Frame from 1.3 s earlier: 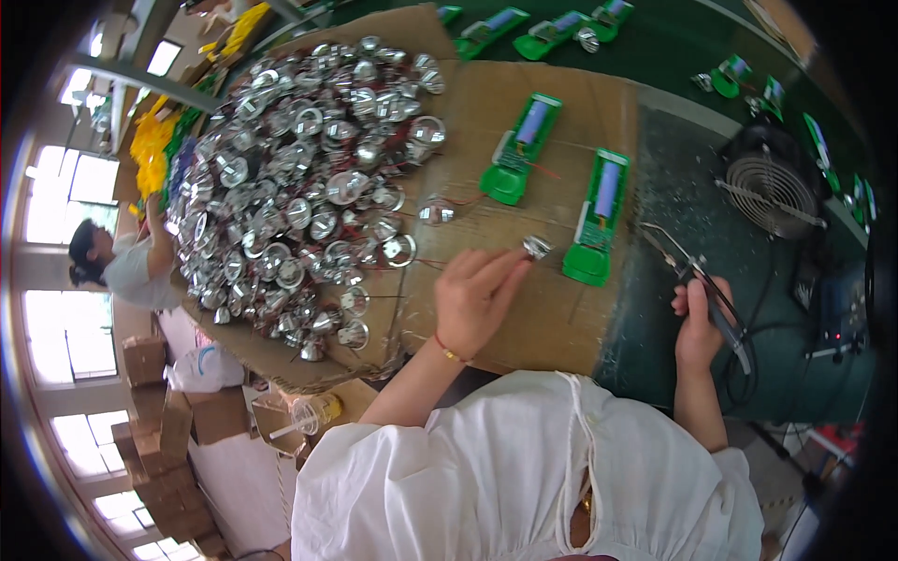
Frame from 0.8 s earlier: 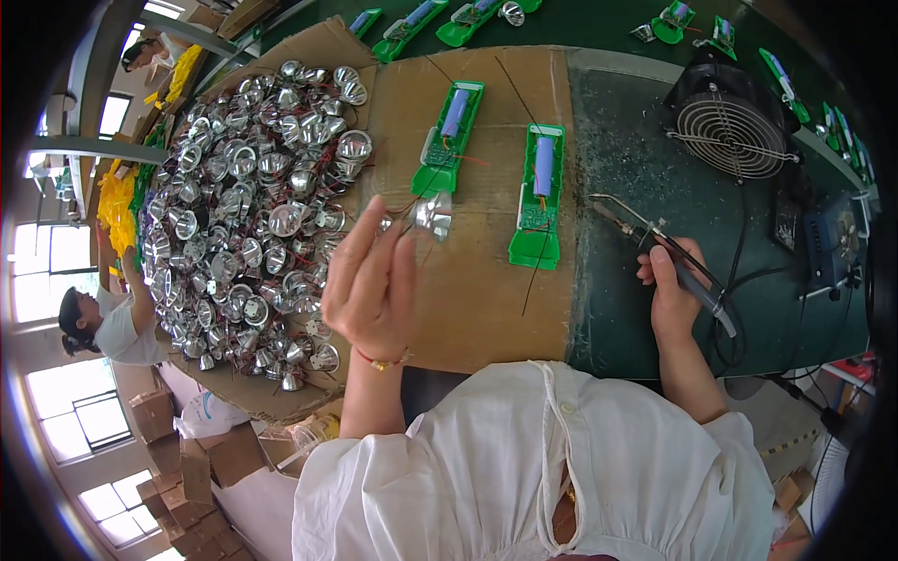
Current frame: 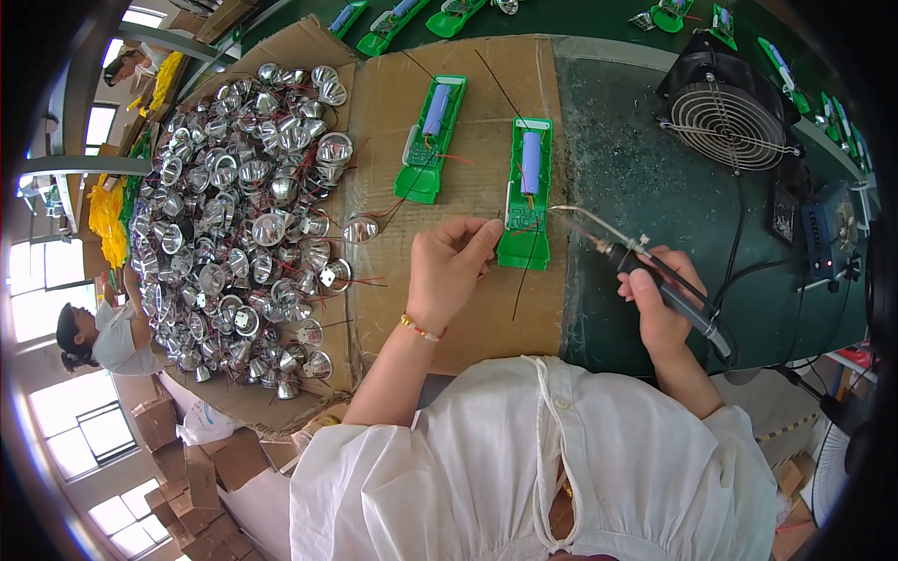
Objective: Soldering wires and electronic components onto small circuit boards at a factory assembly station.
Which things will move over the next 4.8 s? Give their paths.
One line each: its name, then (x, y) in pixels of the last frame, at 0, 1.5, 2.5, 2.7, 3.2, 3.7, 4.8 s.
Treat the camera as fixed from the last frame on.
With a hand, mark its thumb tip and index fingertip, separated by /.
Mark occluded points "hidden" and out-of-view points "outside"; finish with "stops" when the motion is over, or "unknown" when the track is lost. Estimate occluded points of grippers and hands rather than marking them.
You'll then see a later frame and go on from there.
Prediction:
soldering iron with solder feed tube: (659, 285) (656, 283) (638, 281) (636, 283) (653, 286) (633, 283) (690, 278)
left hand: (500, 228)/(497, 235) (491, 247)/(486, 228) (515, 238)/(501, 242) stops
right hand: (635, 269)/(641, 256) (630, 267)/(633, 258) (607, 267)/(614, 257) (604, 267)/(612, 258) (627, 269)/(633, 258) (603, 268)/(609, 257) (675, 261)/(679, 249)

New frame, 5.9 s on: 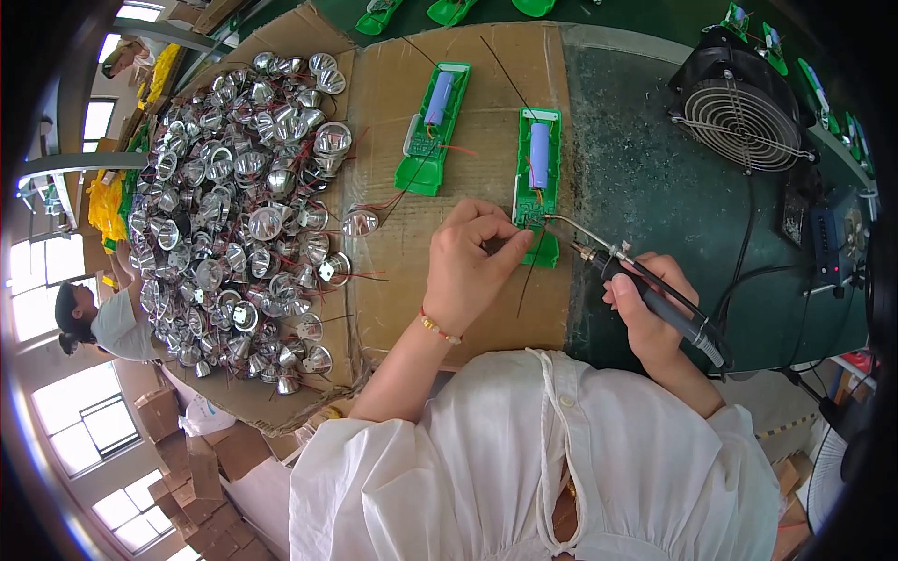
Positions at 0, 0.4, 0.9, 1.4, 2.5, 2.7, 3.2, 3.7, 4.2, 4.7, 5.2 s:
soldering iron with solder feed tube: (647, 293) (650, 291) (670, 284) (686, 284) (687, 287) (683, 282) (689, 278) (699, 266) (696, 268) (651, 331) (646, 314)
green housing with battery and circuit board: (537, 187) (537, 187) (537, 187) (536, 181) (645, 44) (699, 11) stops
green housing with battery and circuit board: (533, 6) (533, 6) (533, 6) (533, 6) (533, 6) outside (554, 51) (507, 142) (528, 199) stops
left hand: (526, 234)/(518, 230) (524, 235)/(515, 232) (524, 235)/(514, 231) (518, 237)/(509, 233) (652, 39)/(650, 19) outside (531, 108)/(533, 43) (523, 196)/(493, 130) (382, 215)/(365, 193) (486, 259)/(486, 241) (501, 260)/(494, 251)
right hand: (617, 275)/(625, 268) (622, 273)/(627, 267) (650, 267)/(655, 259) (668, 263)/(670, 256) (658, 259)/(665, 256) (658, 260)/(664, 257) (664, 252)/(668, 247) (686, 248)/(687, 239) (682, 250)/(682, 240) (633, 321)/(648, 305) (614, 301)/(625, 288)

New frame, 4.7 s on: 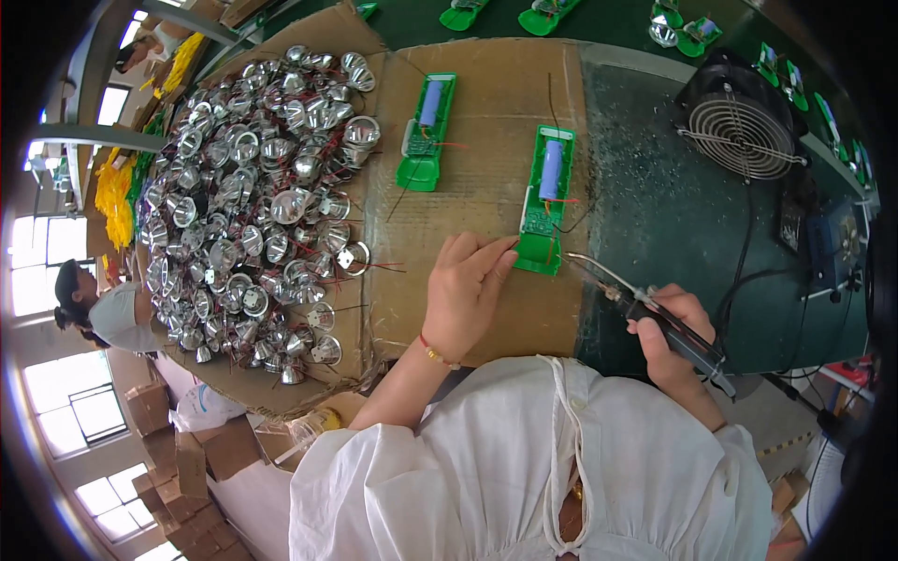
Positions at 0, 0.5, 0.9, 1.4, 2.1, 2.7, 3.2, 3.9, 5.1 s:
soldering iron with solder feed tube: (662, 325) (657, 310) (651, 304) (645, 291) (657, 300) (646, 303) (667, 305) (693, 286) (697, 261)
green housing with battery and circuit board: (546, 199) (546, 199) (546, 199) (546, 199) (546, 199) (546, 199) (546, 199) (618, 89) (675, 30)
silver LED reflector with wires: hidden hidden hidden hidden hidden hidden hidden (579, 149) (652, 44)
left hand: (508, 254)/(508, 237) (520, 257)/(514, 249) (533, 245)/(525, 245) (532, 233)/(524, 242) (530, 236)/(520, 245) (540, 249)/(526, 252) (538, 249)/(524, 252) (583, 110)/(572, 116) (353, 206)/(354, 197)
right hand: (645, 316)/(659, 301) (628, 297)/(638, 285) (623, 290)/(633, 281) (616, 274)/(622, 268) (629, 280)/(635, 273) (623, 285)/(628, 280) (648, 288)/(655, 279) (667, 258)/(672, 256) (686, 244)/(686, 240)

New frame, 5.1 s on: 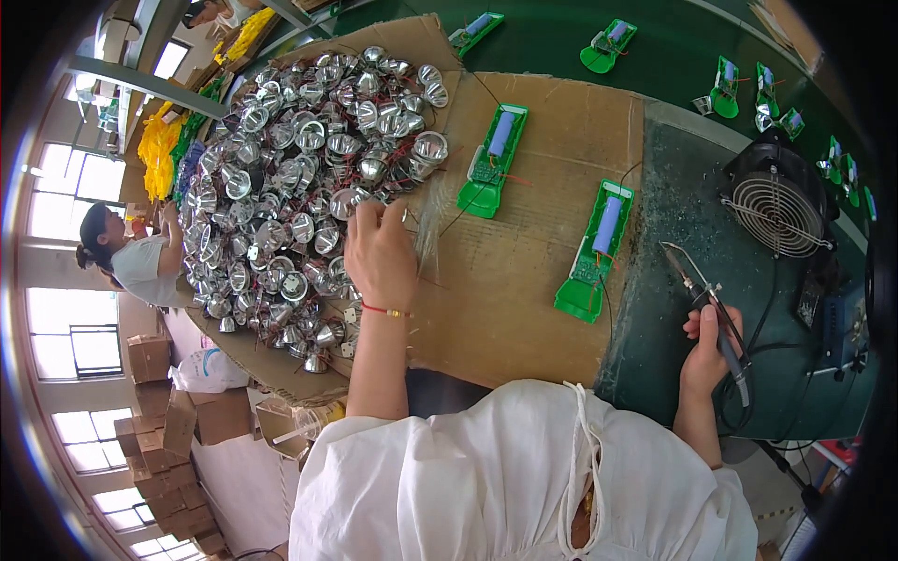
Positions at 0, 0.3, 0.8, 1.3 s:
soldering iron with solder feed tube: (716, 323) (717, 331) (667, 362) (670, 352)
silver LED reflector with wires: hidden (407, 220) (451, 236) (451, 236)
left hand: (407, 216)/(409, 208) (404, 202)/(401, 200) (568, 283)/(558, 282) (566, 280)/(557, 281)
right hand: (709, 305)/(709, 301) (710, 310)/(711, 304) (648, 344)/(657, 336) (642, 324)/(648, 321)

